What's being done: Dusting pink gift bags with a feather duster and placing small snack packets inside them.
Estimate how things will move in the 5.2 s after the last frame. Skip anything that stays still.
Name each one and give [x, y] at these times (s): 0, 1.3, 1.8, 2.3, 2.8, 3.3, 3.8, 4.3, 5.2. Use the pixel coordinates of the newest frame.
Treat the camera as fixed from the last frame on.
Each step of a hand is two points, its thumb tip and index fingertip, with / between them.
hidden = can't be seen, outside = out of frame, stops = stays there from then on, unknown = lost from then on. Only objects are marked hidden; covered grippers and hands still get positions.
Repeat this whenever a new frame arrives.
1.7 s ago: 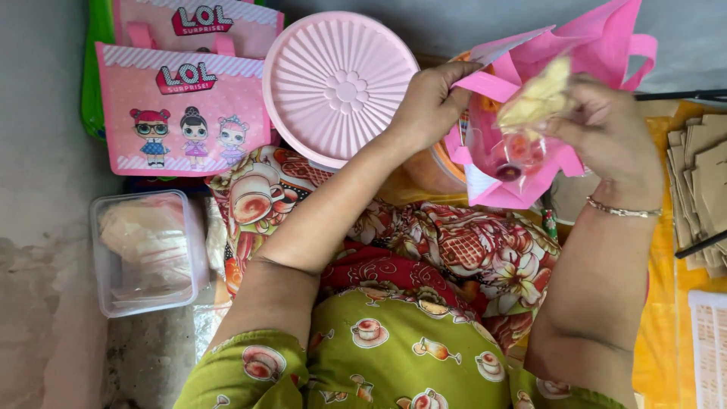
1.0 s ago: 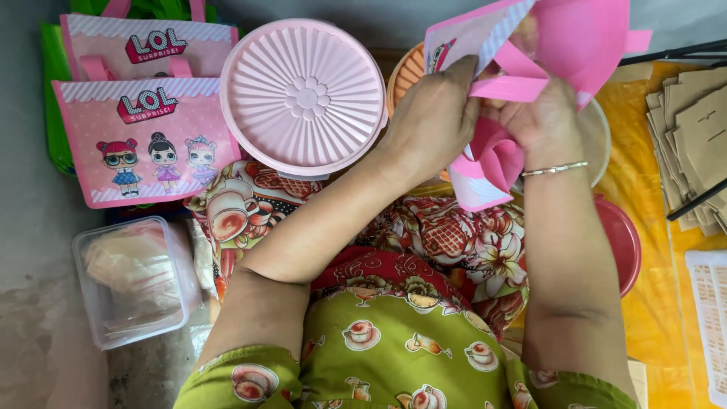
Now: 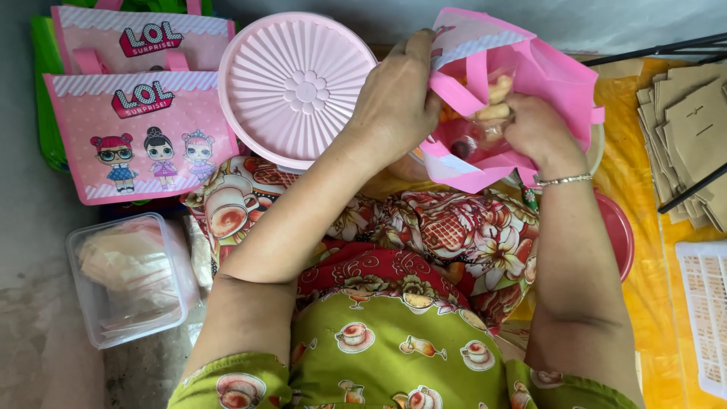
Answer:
pink LOL gift bag: [511, 100] [497, 102] [500, 100] [506, 105] [485, 123] [457, 131] [457, 131] [457, 131] [493, 99]
clear packet of yellow snacks: [488, 108] [485, 92] [488, 87] [501, 84] [482, 104] stops
left hand: [424, 93]/[430, 38] [419, 86]/[441, 67] [425, 103]/[434, 52] [435, 105]/[455, 42] [385, 60]/[378, 70] [324, 98]/[313, 80] [326, 119]/[333, 148] [366, 148]/[364, 158] [475, 182]/[481, 188]
right hand: [518, 130]/[496, 120] [510, 96]/[520, 66] [503, 132]/[485, 124] [457, 118]/[450, 103] [561, 134]/[554, 129] [688, 220]/[680, 217] [618, 195]/[616, 191] [536, 163]/[551, 144] [561, 116]/[563, 106]

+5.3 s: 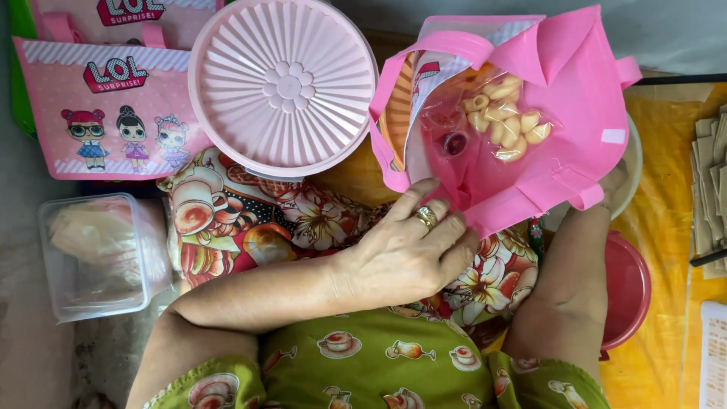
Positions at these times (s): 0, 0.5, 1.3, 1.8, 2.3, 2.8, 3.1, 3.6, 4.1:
pink LOL gift bag: [505, 123] [503, 137] [484, 142] [504, 130] [513, 117] [510, 119] [507, 122] [499, 99] [497, 95]
small water bottle with red label: hidden [629, 221] [508, 215] [423, 212] [423, 212] [423, 212] [423, 212] hidden hidden
left hand: [454, 236]/[474, 231] [444, 263]/[458, 260] [440, 267]/[432, 236] [406, 128]/[392, 142] [434, 99]/[415, 100] [427, 93]/[410, 108] [430, 92]/[419, 101] [493, 72]/[469, 86] [498, 100]/[468, 112]
right hand: [606, 151]/[613, 138] [665, 265]/[682, 230] [453, 190]/[469, 146] [567, 172]/[566, 193] [583, 142]/[586, 157] [585, 138]/[595, 157] [585, 141]/[587, 154] [527, 125]/[533, 140] [532, 124]/[526, 129]

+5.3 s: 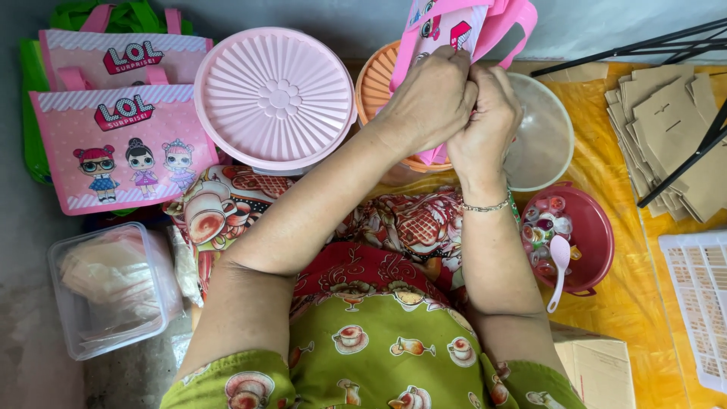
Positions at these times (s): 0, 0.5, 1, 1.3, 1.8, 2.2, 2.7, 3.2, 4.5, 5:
pink LOL gift bag: [452, 57] [446, 72] [439, 79] [477, 92] [463, 94] [462, 95] [459, 94] [457, 105] [467, 111] [473, 103]
left hand: [466, 79]/[461, 82] [472, 42]/[447, 54] [449, 41]/[448, 41] [459, 40]/[461, 49] [389, 81]/[363, 37] [407, 87]/[403, 81] [407, 116]/[396, 89] [394, 130]/[390, 121] [394, 136]/[382, 129] [430, 127]/[389, 77]
right hand: [463, 82]/[458, 79] [471, 80]/[466, 62] [444, 108]/[459, 75] [563, 90]/[594, 71] [537, 97]/[546, 82] [526, 96]/[538, 90] [573, 90]/[569, 95] [500, 130]/[469, 119] [510, 122]/[511, 109] [522, 117]/[524, 106]

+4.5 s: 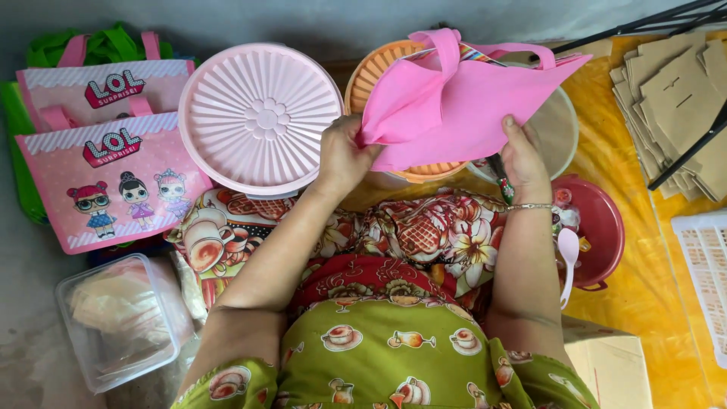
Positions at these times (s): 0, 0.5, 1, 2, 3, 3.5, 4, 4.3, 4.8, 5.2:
pink LOL gift bag: [460, 108] [465, 102] [474, 106] [446, 103] [423, 87] [425, 64] [409, 73] [396, 80] [398, 89] [404, 90]
feather duster: [496, 170] [496, 170] [496, 170] hidden [487, 127] [412, 81] [401, 96] [468, 91] [465, 92] [475, 95]
left hand: [385, 142]/[372, 136] [420, 135]/[373, 85] [409, 103]/[415, 104] [417, 119]/[420, 139] [395, 86]/[387, 75] [414, 96]/[402, 73] [379, 93]/[375, 80] [381, 95]/[380, 83] [401, 97]/[350, 56] [405, 96]/[387, 55]
right hand: [507, 115]/[508, 100] [519, 111]/[520, 97] [539, 52]/[538, 46] outside/[542, 14] [487, 161]/[488, 164] [447, 201]/[443, 176] [445, 217]/[441, 178] [469, 202]/[468, 167] [467, 206]/[472, 164] [479, 192]/[487, 157]

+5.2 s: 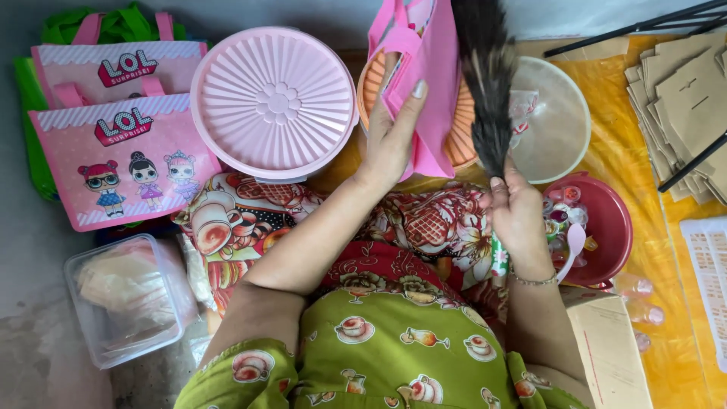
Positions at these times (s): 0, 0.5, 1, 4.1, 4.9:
pink LOL gift bag: [420, 82] [418, 80] [419, 71] [465, 89] [459, 92]
feather duster: [488, 91] [489, 91] [488, 110] [579, 104] [428, 94]
left hand: [421, 88]/[404, 47] [402, 63]/[391, 34] [418, 26]/[430, 10] [447, 71]/outside [431, 98]/[404, 69]
right hand: [488, 189]/[497, 154] [487, 194]/[495, 156] [506, 196]/[505, 166] [548, 211]/[543, 192] [445, 218]/[446, 183]

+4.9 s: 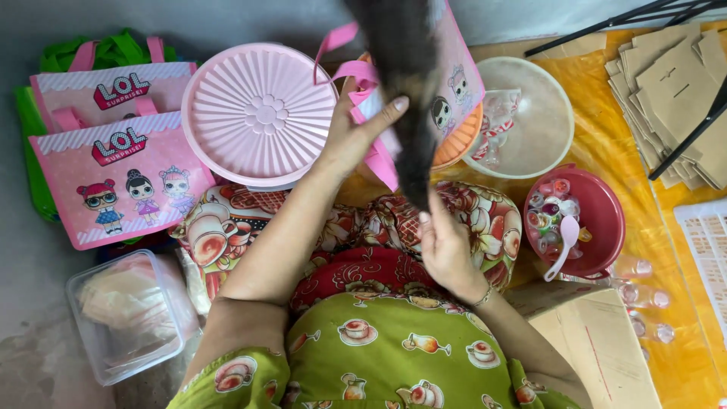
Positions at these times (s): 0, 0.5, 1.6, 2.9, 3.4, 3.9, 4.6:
pink LOL gift bag: [432, 91] [420, 85] [410, 86] [383, 94] [377, 105] [372, 100] [384, 89]
feather duster: [407, 97] [368, 114] [359, 132] [470, 101] [416, 111] [411, 113] [511, 106]
left hand: [405, 98]/[380, 73] [367, 96]/[376, 96] [357, 141]/[356, 129] [333, 78]/[351, 80] [300, 71]/[329, 61] [296, 62]/[323, 54] [336, 53]/[348, 50]
right hand: [433, 214]/[430, 180] [430, 220]/[422, 183] [449, 238]/[439, 204] [489, 200]/[488, 172] [474, 218]/[464, 182] [470, 224]/[462, 189] [515, 213]/[518, 183]

